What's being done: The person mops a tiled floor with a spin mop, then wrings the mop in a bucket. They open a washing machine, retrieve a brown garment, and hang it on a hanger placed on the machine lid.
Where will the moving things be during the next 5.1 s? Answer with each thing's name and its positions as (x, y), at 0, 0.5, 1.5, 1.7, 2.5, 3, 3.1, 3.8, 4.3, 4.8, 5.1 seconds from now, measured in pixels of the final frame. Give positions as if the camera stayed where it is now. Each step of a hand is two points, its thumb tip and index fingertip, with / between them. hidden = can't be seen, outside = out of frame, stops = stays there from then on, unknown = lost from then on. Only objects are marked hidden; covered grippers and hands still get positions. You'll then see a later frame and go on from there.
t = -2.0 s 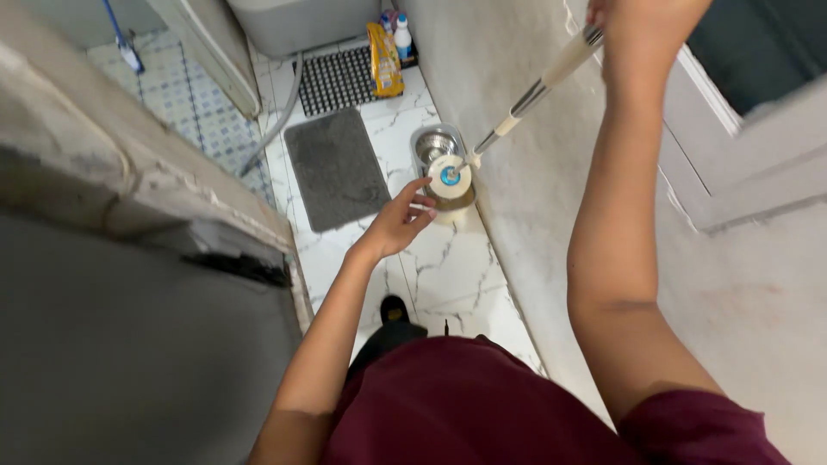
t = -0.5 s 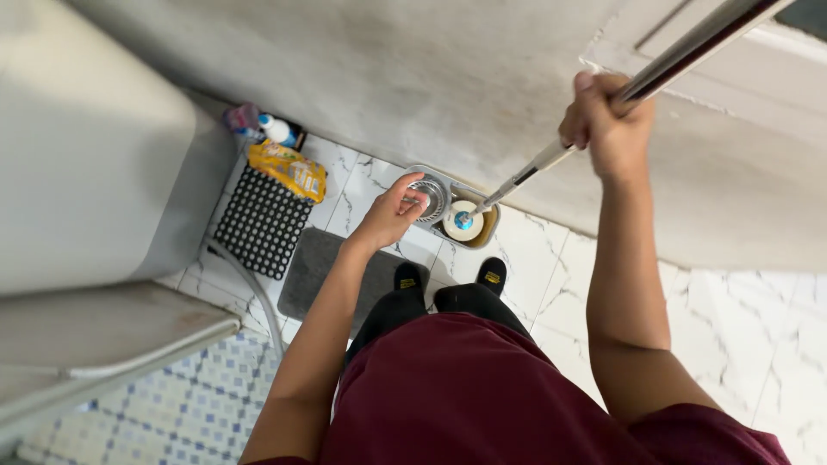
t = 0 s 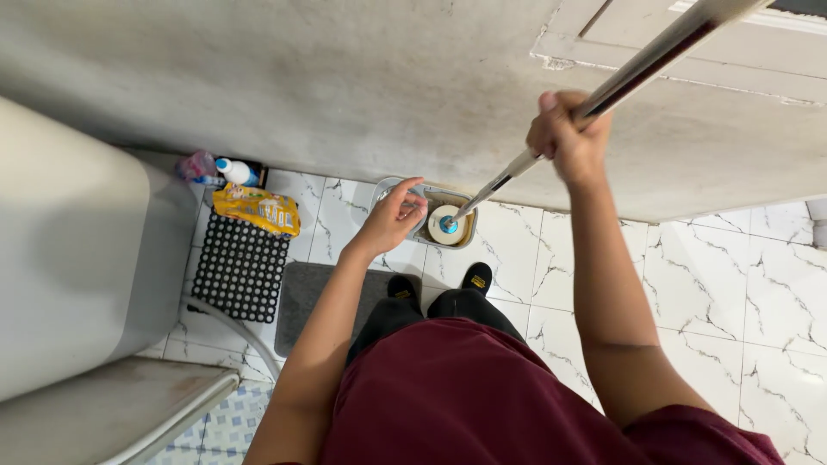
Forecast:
spin mop with steel handle and round white head: (527, 160) (519, 155) (582, 106) outside (645, 55) (581, 101) (578, 103) (551, 133) (543, 167) (816, 3) (821, 8)
left hand: (423, 210)/(421, 180) (434, 207)/(434, 179) (796, 28)/(760, 1) (784, 5)/outside (634, 90)/(644, 27) (581, 121)/(580, 75) (576, 123)/(573, 80) (549, 148)/(550, 120) (544, 189)/(551, 146) (801, 86)/(780, 13) (790, 83)/outside
right hand: (548, 89)/(559, 128) (530, 102)/(540, 139) outside outside (598, 47)/(603, 66) (541, 95)/(554, 108) (540, 96)/(552, 110) (518, 123)/(534, 135) (515, 150)/(523, 162) outside/(759, 16) outside/(726, 16)

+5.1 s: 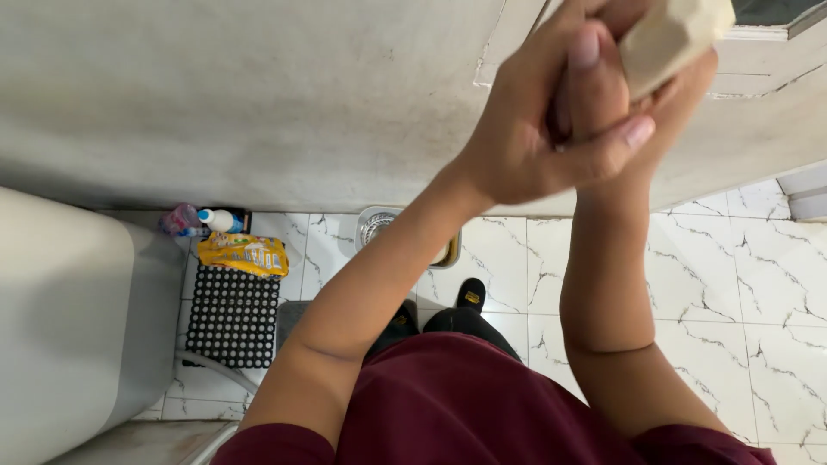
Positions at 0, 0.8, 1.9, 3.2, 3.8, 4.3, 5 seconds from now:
spin mop with steel handle and round white head: (653, 58) (606, 32) (530, 121) (458, 186) (461, 167) (456, 158) (402, 128)
left hand: (642, 123)/(637, 37) (595, 92)/(573, 20) (530, 150)/(513, 103) (468, 215)/(465, 174) (484, 119)/(481, 87) (419, 150)/(404, 112) (393, 173)/(382, 140)
right hand: (591, 30)/(593, 62) (540, 45)/(558, 68) (491, 120)/(504, 127) (443, 182)/(454, 155) (451, 173)/(452, 155) (460, 87)/(471, 72) (402, 24)/(415, 15)

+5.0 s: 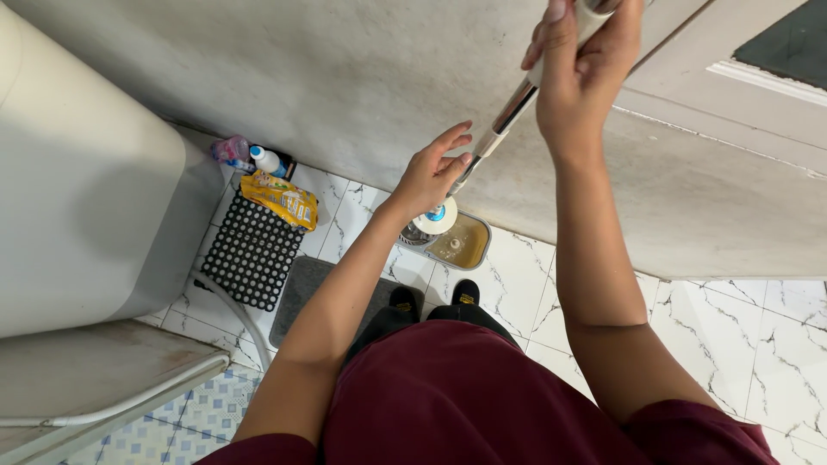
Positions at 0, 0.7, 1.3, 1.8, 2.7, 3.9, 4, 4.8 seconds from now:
spin mop with steel handle and round white head: (514, 107) (443, 124) (457, 139) (517, 53) outside (533, 130) (536, 133) (503, 140)
left hand: (471, 155)/(467, 122) (430, 161)/(424, 132) (436, 177)/(431, 149) (485, 87)/(471, 27) outside (535, 158)/(536, 103) (538, 163)/(541, 107) (509, 169)/(509, 114)
right hand: (556, 6)/(571, 1) (431, 102)/(443, 98) (443, 139)/(448, 133) outside outside (501, 115)/(517, 121) (505, 118)/(521, 125) (467, 132)/(490, 131)

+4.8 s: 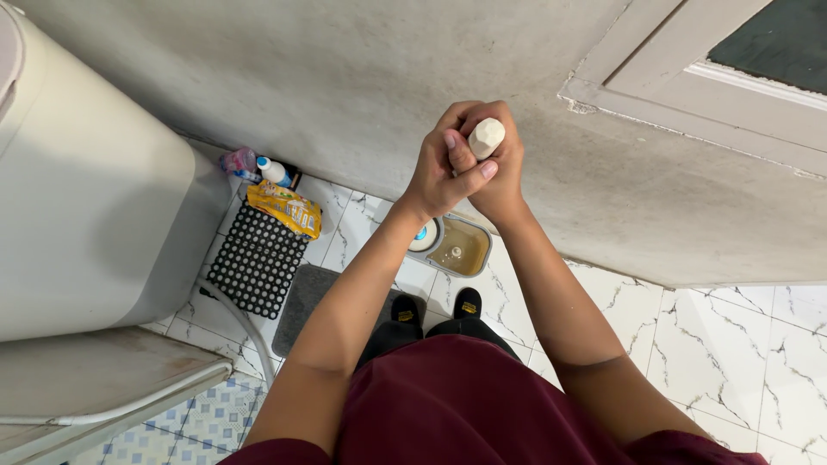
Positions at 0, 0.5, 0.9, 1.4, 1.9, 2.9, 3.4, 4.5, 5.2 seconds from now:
spin mop with steel handle and round white head: (483, 141) (442, 165) (468, 60) outside outside (436, 7) outside (484, 59) (461, 64)
left hand: (490, 167)/(488, 118) (506, 63)/(502, 4) outside outside outside outside outside (482, 85)/(482, 43) (465, 90)/(460, 44)
right hand: (449, 134)/(471, 133) (449, 15)/(468, 28) outside outside outside outside outside (464, 48)/(477, 57) (438, 54)/(455, 60)

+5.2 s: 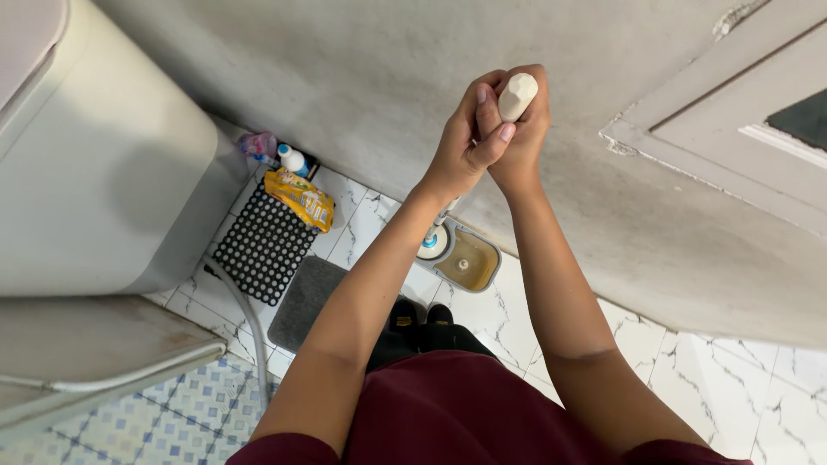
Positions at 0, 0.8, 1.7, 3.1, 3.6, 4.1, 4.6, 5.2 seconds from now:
spin mop with steel handle and round white head: (512, 103) (486, 131) outside stops
pink washing machine spin-tub lid: (26, 39) (26, 39) (26, 39) outside outside stops
left hand: (511, 128)/(511, 79) (476, 183)/(441, 137) (89, 248)/(64, 230) outside outside outside (10, 27)/(3, 9) (171, 86)/(178, 74)
right hand: (487, 87)/(503, 95) (478, 143)/(520, 106) (153, 196)/(152, 189) outside (6, 34)/(7, 33) (99, 65)/(107, 67) (95, 15)/(100, 24) (233, 137)/(240, 143)

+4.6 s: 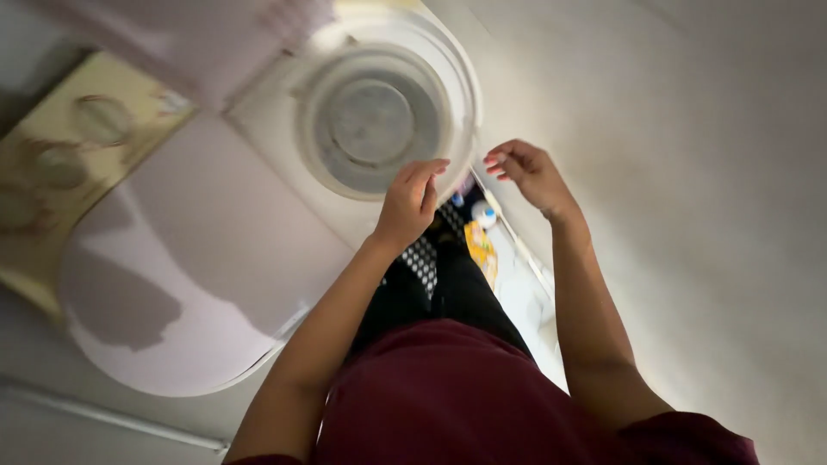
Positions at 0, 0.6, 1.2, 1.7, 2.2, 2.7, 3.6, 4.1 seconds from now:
spin mop with steel handle and round white head: (519, 245) (519, 245) (521, 185) (519, 205) outside outside outside outside
left hand: (435, 185)/(445, 170) (514, 233)/(528, 224) (462, 229)/(466, 219) (453, 240)/(458, 229) (599, 285)/(616, 278) (714, 375)/(734, 374) (743, 422)/(757, 417) (737, 415)/(752, 409)
right hand: (501, 164)/(493, 166) (509, 258)/(508, 259) (479, 213)/(488, 199) (487, 215)/(491, 207) (695, 332)/(695, 339) outside outside outside

